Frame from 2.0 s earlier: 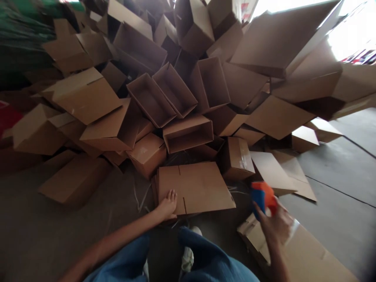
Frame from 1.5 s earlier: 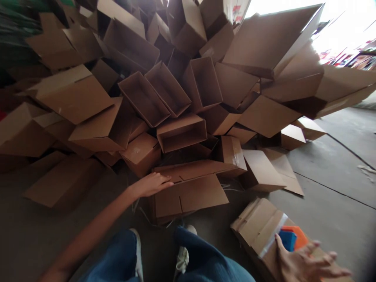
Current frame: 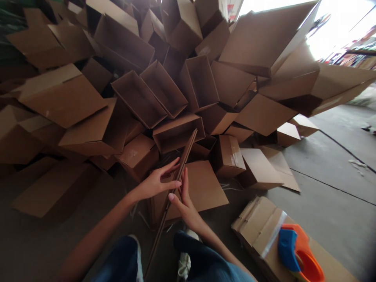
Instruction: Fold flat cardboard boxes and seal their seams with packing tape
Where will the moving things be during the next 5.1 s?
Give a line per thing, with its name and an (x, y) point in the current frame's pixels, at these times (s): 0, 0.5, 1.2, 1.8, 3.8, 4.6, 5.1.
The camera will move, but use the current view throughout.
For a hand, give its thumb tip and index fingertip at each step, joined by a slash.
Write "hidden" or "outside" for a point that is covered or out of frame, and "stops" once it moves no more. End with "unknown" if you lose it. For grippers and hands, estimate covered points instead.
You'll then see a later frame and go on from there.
brown cardboard box: (173, 197) (169, 191) (171, 189) (173, 190) (177, 196) (174, 197) (178, 197)
left hand: (180, 184)/(180, 157) (170, 175)/(174, 156) (150, 169)/(152, 164) (151, 164)/(153, 165) (157, 179)/(150, 164) (160, 177)/(145, 163) (159, 175)/(146, 162)
right hand: (170, 193)/(184, 168) (178, 189)/(193, 167) (196, 185)/(212, 168) (195, 184)/(206, 171) (196, 189)/(201, 177) (195, 189)/(194, 176) (203, 165)/(206, 169)

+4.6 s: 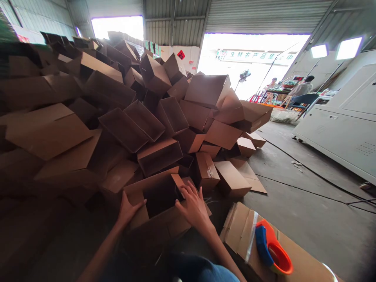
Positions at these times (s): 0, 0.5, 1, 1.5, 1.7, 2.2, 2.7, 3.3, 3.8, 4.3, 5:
left hand: (146, 196)/(131, 186) (145, 194)/(131, 184) (144, 193)/(131, 184) (141, 195)/(134, 187) (142, 195)/(135, 189) (140, 191)/(135, 187) (141, 191)/(136, 183) (141, 189)/(135, 180) unknown
right hand: (177, 199)/(176, 188) (182, 178)/(185, 181) (176, 184)/(177, 179) unknown

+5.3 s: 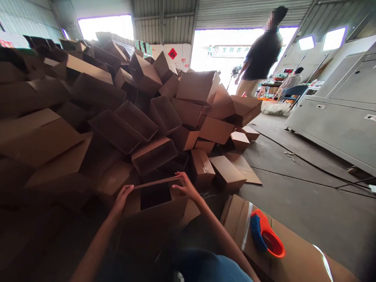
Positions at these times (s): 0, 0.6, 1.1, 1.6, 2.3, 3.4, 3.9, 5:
left hand: (132, 186)/(133, 188) (136, 196)/(131, 188) (137, 195)/(131, 188) (135, 194)/(131, 188) (131, 191)/(132, 187) (135, 192)/(131, 190) (136, 195)/(131, 189) (137, 195)/(133, 187)
right hand: (174, 185)/(176, 179) (176, 184)/(175, 177) (177, 179)/(175, 174) (151, 202)/(160, 202) (152, 195)/(150, 181) (172, 180)/(174, 171) (171, 184)/(176, 171) (176, 188)/(178, 174)

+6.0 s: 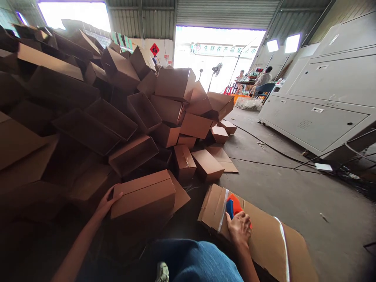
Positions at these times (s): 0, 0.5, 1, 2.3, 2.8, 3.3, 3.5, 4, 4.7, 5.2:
brown cardboard box: (143, 208) (144, 208) (142, 211) stops
orange and blue tape dispenser: (234, 208) (234, 205) hidden (133, 183) stops
left hand: (124, 191)/(121, 185) (123, 191)/(120, 185) (123, 191)/(120, 185) (116, 191)/(118, 197) stops
right hand: (231, 211)/(237, 214) (232, 206)/(231, 206) unknown

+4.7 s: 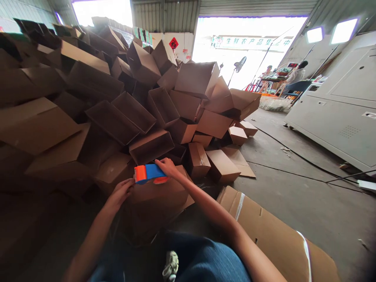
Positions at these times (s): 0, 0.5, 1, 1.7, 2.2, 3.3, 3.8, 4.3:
left hand: (138, 181)/(135, 183) (138, 180)/(135, 182) (137, 180)/(135, 183) (133, 178)/(134, 180) (133, 178)/(133, 181) (134, 181)/(133, 182) (130, 179)/(130, 181) (129, 174)/(128, 180)

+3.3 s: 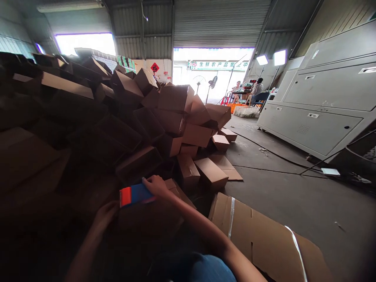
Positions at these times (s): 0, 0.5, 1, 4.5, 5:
orange and blue tape dispenser: (137, 194) (134, 197) (139, 192) (154, 188) (153, 188)
left hand: (122, 204)/(121, 205) (118, 203)/(118, 205) (116, 198)/(115, 204) (122, 208)/(125, 209) (122, 197)/(124, 195)
right hand: (142, 178)/(143, 187) (140, 180)/(141, 187) (142, 178)/(145, 187) (155, 175)/(159, 185) (155, 175)/(159, 185)

